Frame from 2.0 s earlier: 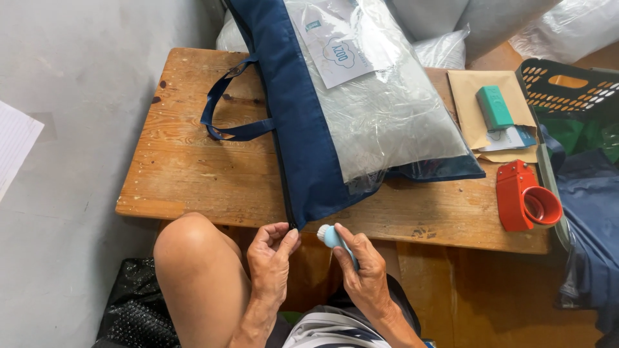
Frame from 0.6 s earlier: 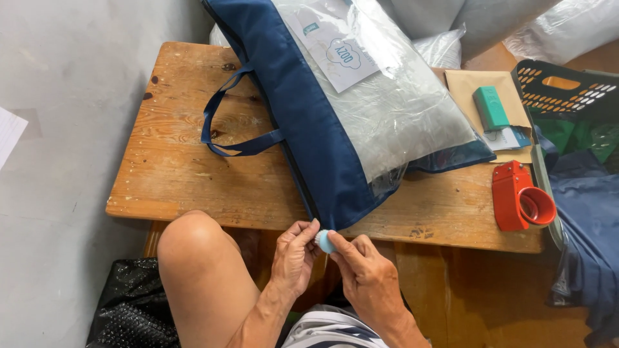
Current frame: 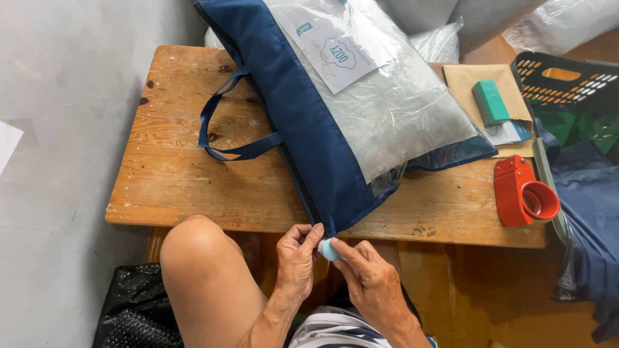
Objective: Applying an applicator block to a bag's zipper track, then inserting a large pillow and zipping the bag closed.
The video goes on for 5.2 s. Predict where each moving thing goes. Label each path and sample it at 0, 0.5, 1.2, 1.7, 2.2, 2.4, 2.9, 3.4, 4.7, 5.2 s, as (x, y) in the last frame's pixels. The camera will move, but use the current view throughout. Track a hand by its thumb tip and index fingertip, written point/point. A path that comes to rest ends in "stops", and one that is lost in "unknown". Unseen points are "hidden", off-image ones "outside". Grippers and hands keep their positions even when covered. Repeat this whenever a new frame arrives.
small light blue brush: (332, 250) (331, 247) (351, 234) (353, 237) (329, 244) (338, 236) (339, 238) (347, 235) (331, 236) (353, 229)
left hand: (320, 226)/(317, 233) (321, 226)/(317, 236) (312, 246)/(325, 233) (323, 241)/(327, 233) (330, 247)/(329, 226) (319, 242)/(328, 225) (316, 234)/(315, 222) (323, 238)/(326, 230) (326, 239)/(327, 226) (322, 242)/(325, 225)
right hand: (342, 261)/(336, 238) (338, 258)/(332, 236) (353, 244)/(352, 224) (355, 247)/(354, 226) (338, 255)/(335, 233) (344, 247)/(342, 226) (341, 249)/(340, 228) (351, 245)/(350, 225) (338, 244)/(331, 226) (354, 239)/(351, 220)

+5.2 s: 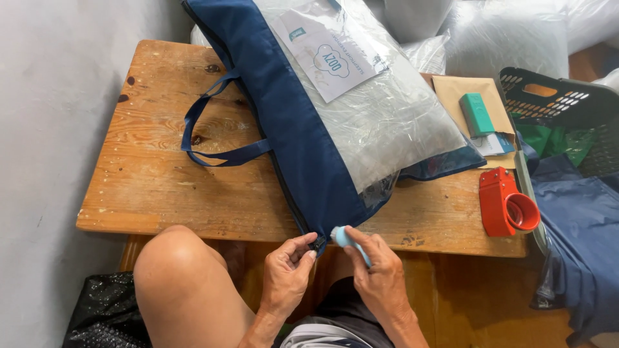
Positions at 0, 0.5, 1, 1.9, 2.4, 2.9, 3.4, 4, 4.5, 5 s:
small light blue brush: (346, 239) (342, 233) (333, 242) (322, 253) (314, 276) (340, 232) (355, 227) (341, 225) (335, 229) (292, 200)
left hand: (314, 251)/(317, 234) (317, 245)/(318, 241) (317, 245)/(317, 240) (306, 243)/(305, 236) (290, 242)/(282, 236) (290, 238)/(290, 243) (275, 237)/(279, 235) (282, 236)/(295, 230) (288, 233)/(300, 234) (279, 236)/(290, 235)
right hand: (347, 249)/(344, 230) (345, 243)/(344, 224) (339, 249)/(334, 233) (327, 264)/(326, 244) (321, 281)/(312, 261) (338, 245)/(339, 224) (352, 237)/(355, 217) (339, 237)/(342, 217) (334, 240)/(338, 219) (308, 217)/(296, 189)

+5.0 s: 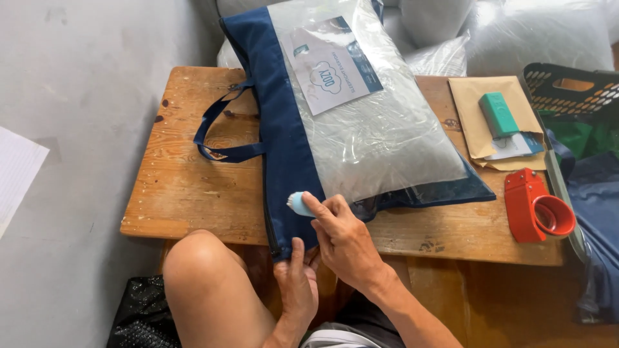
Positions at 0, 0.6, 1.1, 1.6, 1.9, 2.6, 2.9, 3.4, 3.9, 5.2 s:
small light blue brush: (302, 204) (282, 238) (287, 233) (306, 235) (312, 274) (340, 227) (324, 238) (328, 234) (342, 231) (356, 227)
navy and clear bag containing a pillow: (340, 114) (333, 114) (335, 112) (332, 115) (334, 116) (332, 118) (329, 118) (323, 120) stops
left hand: (293, 239)/(303, 239) (265, 248)/(289, 228) (266, 246)/(291, 230) (267, 246)/(297, 245) (253, 251)/(287, 227) (282, 237)/(306, 239) (297, 230)/(321, 232) (293, 234)/(316, 235) (306, 228)/(328, 234) (315, 218)/(337, 225)
right hand: (318, 220)/(305, 194) (297, 229)/(278, 227) (306, 239)/(287, 227) (312, 261)/(300, 243) (325, 277)/(308, 265) (348, 242)/(345, 222) (337, 250)/(334, 229) (337, 246)/(335, 225) (348, 243)/(347, 223) (364, 242)/(362, 221)

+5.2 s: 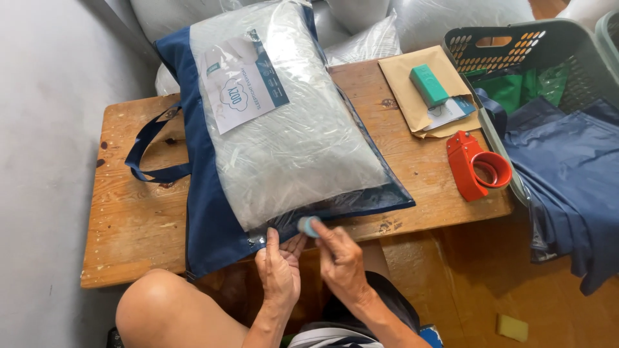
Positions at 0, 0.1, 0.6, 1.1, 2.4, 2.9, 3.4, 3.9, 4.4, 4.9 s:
small light blue brush: (310, 227) (332, 215) (333, 216) (323, 226) (354, 219) (380, 213) (384, 214) (397, 216) (409, 218) (409, 216)
navy and clear bag containing a pillow: (256, 130) (255, 130) (258, 129) (259, 129) (265, 130) (265, 129) (267, 128) (269, 132) (269, 132) (254, 146)
left hand: (270, 228)/(296, 228) (266, 228)/(290, 222) (287, 222)/(314, 221) (301, 220)/(314, 235) (321, 214)/(342, 223) (341, 209)/(361, 212) (350, 207)/(367, 209) (362, 206)/(384, 210) (359, 211)/(379, 211) (210, 273)/(208, 282)
right hand: (322, 239)/(314, 220) (336, 229)/(331, 209) (336, 231)/(331, 210) (333, 238)/(328, 218) (361, 231)/(360, 211) (380, 225)/(381, 206) (386, 229)/(388, 209) (402, 227)/(405, 208) (410, 230)/(412, 212) (405, 226)/(425, 209)

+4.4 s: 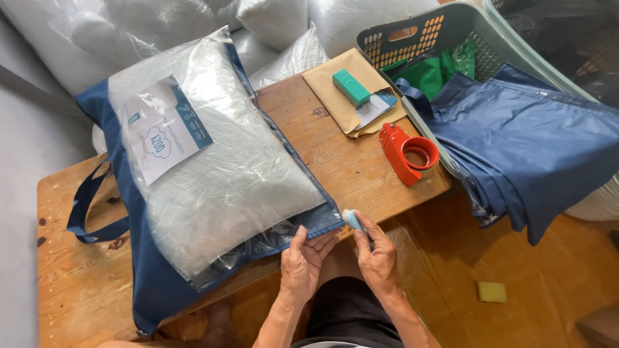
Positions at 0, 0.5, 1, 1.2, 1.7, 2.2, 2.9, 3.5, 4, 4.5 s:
small light blue brush: (353, 220) (356, 217) (362, 188) (338, 246) (273, 261) (292, 254) (261, 261) (253, 272) (241, 281) (243, 282)
navy and clear bag containing a pillow: (195, 172) (198, 184) (211, 183) (224, 180) (230, 171) (228, 156) (216, 159) stops
left hand: (303, 226)/(324, 220) (178, 325)/(178, 334) (184, 248)/(129, 247) (171, 221)/(115, 225) (201, 230)/(177, 217) (199, 288)/(208, 288) (210, 307)/(216, 317) (216, 309)/(220, 318) (214, 308)/(218, 320) (211, 307)/(218, 317)
right hand: (357, 231)/(355, 213) (353, 228)/(370, 206) (349, 196)/(354, 185) (316, 267)/(321, 251) (250, 266)/(266, 250) (279, 271)/(292, 246) (270, 274)/(266, 256) (258, 285)/(250, 268) (249, 292)/(235, 276) (257, 290)/(243, 273)

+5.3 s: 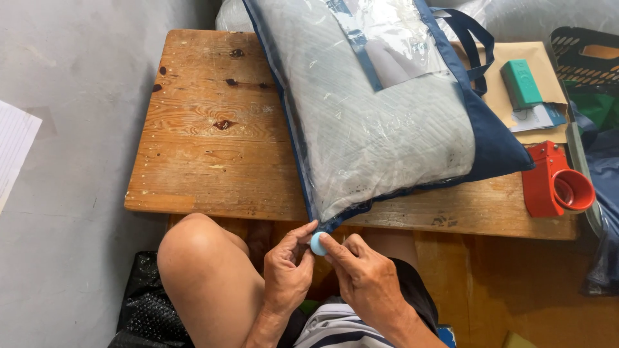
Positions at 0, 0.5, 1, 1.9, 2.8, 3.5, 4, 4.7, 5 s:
small light blue brush: (321, 244) (323, 245) (324, 243) (339, 229) (339, 231) (381, 210) (376, 212) (386, 207) (360, 219)
navy and clear bag containing a pillow: (375, 92) (376, 93) (374, 94) (372, 100) (364, 104) (357, 106) stops
left hand: (312, 249)/(315, 223) (302, 252)/(316, 225) (312, 236)/(307, 227) (325, 231)/(323, 219) (322, 229)/(335, 232) (331, 217)/(348, 213) (333, 213)/(349, 211) (326, 212)/(347, 211) (336, 206)/(356, 216)
right hand: (333, 254)/(322, 235) (334, 257)/(325, 235) (338, 252)/(332, 230) (349, 241)/(349, 218) (352, 241)/(352, 219) (377, 225)/(381, 204) (375, 226)/(380, 205) (386, 220)/(391, 202) (367, 229)/(371, 208)

